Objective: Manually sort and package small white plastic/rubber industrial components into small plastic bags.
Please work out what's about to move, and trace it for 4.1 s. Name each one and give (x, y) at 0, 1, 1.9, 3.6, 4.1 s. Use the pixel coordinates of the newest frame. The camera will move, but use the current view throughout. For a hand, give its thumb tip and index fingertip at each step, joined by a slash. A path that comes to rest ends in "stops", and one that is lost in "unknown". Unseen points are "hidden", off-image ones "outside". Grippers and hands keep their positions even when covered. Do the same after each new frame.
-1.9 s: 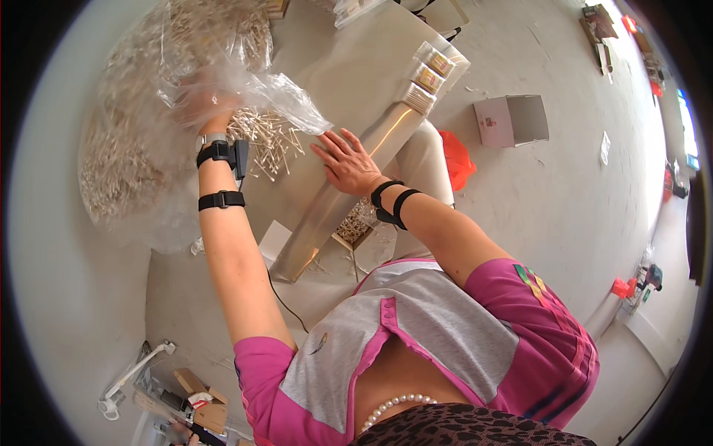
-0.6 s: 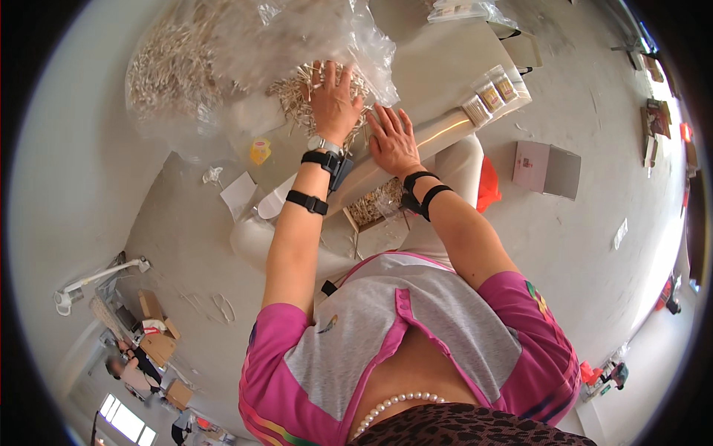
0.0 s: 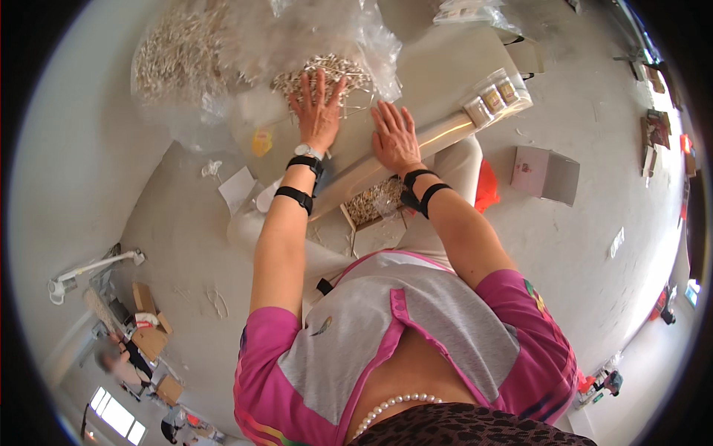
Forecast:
left hand: (338, 104)/(345, 78) (352, 126)/(347, 97) (341, 148)/(334, 140) (348, 177)/(347, 177) (331, 171)/(324, 168)
right hand: (377, 133)/(375, 108) (374, 133)/(371, 108) (379, 129)/(379, 112) (366, 158)/(365, 153) (363, 167)/(361, 161)

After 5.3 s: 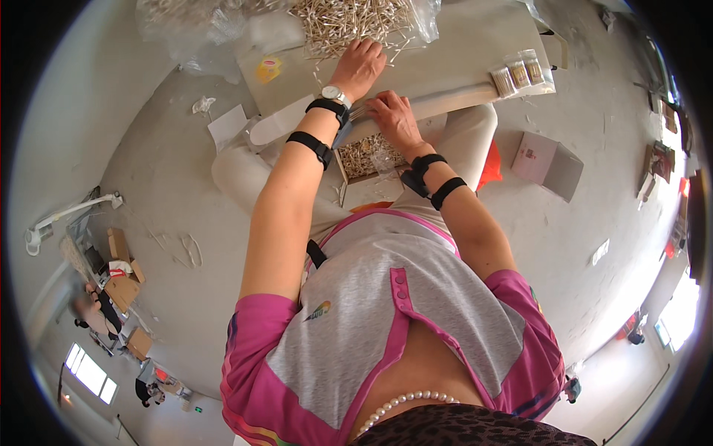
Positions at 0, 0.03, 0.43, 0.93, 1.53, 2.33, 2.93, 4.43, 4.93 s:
small bunch of cotton swabs: (363, 111) (362, 112) (359, 113) (355, 111) (366, 104) (368, 103) (368, 103) (373, 96) (363, 98)
left hand: (377, 62)/(377, 60) (377, 62)/(376, 61) (347, 75)/(344, 75) (328, 89)/(315, 87) (355, 100)/(354, 98) (368, 64)/(363, 64) (365, 70)/(359, 72) (364, 94)/(365, 90) (350, 79)/(348, 78)
right hand: (373, 114)/(370, 104) (372, 113)/(369, 104) (372, 112)/(371, 102) (370, 113)/(368, 95) (374, 105)/(372, 91) (395, 80)/(392, 75) (397, 78)/(392, 72) (396, 83)/(394, 77) (397, 96)/(396, 89)

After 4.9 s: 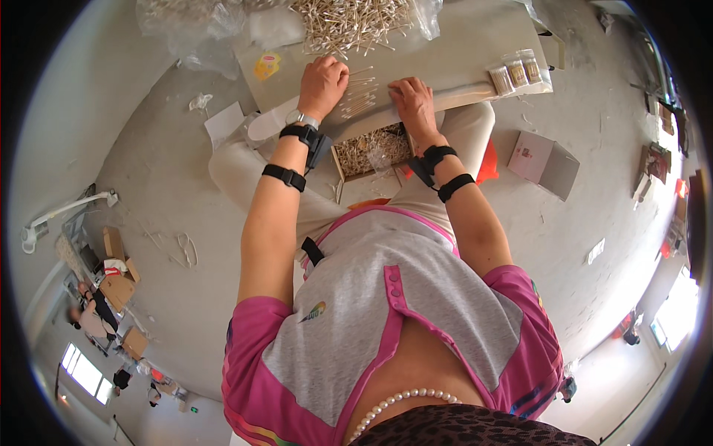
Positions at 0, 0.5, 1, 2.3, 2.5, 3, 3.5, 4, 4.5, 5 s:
left hand: (347, 75)/(345, 75) (354, 104)/(355, 86) (362, 103)/(356, 67) (354, 104)/(328, 79) unknown
right hand: (394, 93)/(393, 86) (392, 99)/(392, 88) (381, 107)/(387, 79) (358, 103)/(368, 70) (359, 102)/(368, 70) (347, 108)/(351, 77) (340, 113)/(351, 78) (340, 112)/(353, 76) unknown

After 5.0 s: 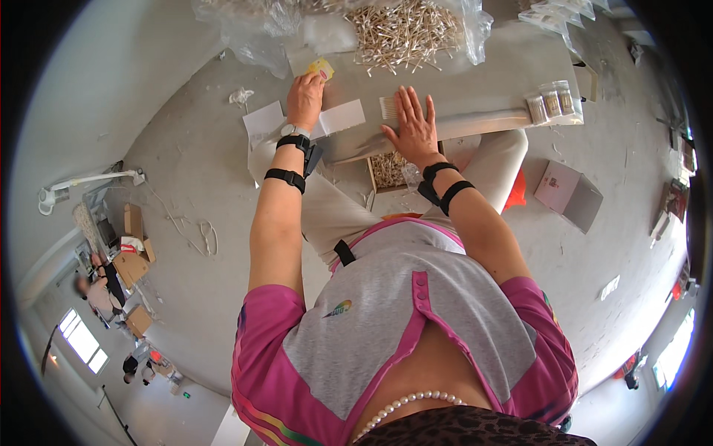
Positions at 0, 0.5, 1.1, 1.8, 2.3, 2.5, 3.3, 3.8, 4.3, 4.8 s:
small bunch of cotton swabs: (393, 108) (388, 107) (382, 106) (385, 107) (390, 110) (390, 110) (387, 110) (388, 109) (387, 109) (369, 109)
yellow paper label: (321, 69) (320, 69) (312, 69) (325, 66) (388, 100) (388, 100) (388, 106) (388, 106) (388, 107) (367, 108)
left hand: (323, 83)/(320, 78) (325, 81)/(320, 79) (314, 77)/(311, 73) (341, 74)/(342, 70) (384, 108)/(386, 103) (385, 111)/(388, 105) (390, 118)/(383, 94) (388, 118)/(386, 97) unknown

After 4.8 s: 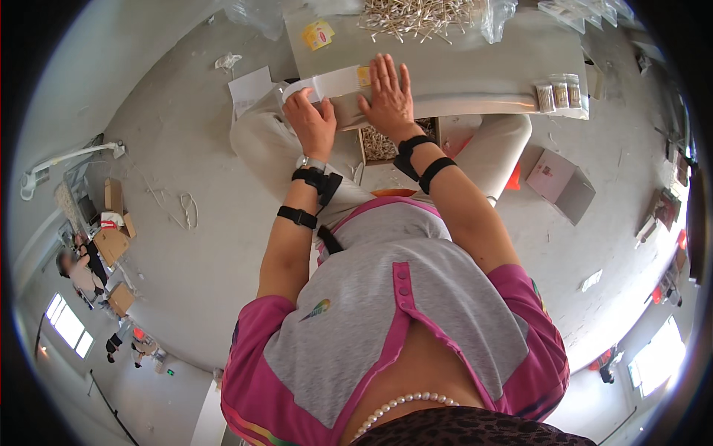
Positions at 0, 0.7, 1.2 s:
small bunch of cotton swabs: (367, 77) (333, 86) (322, 88)
yellow paper label: (364, 76) (331, 85) (321, 85)
right hand: (360, 95)/(376, 59) (328, 105)/(338, 68) (323, 104)/(328, 70)

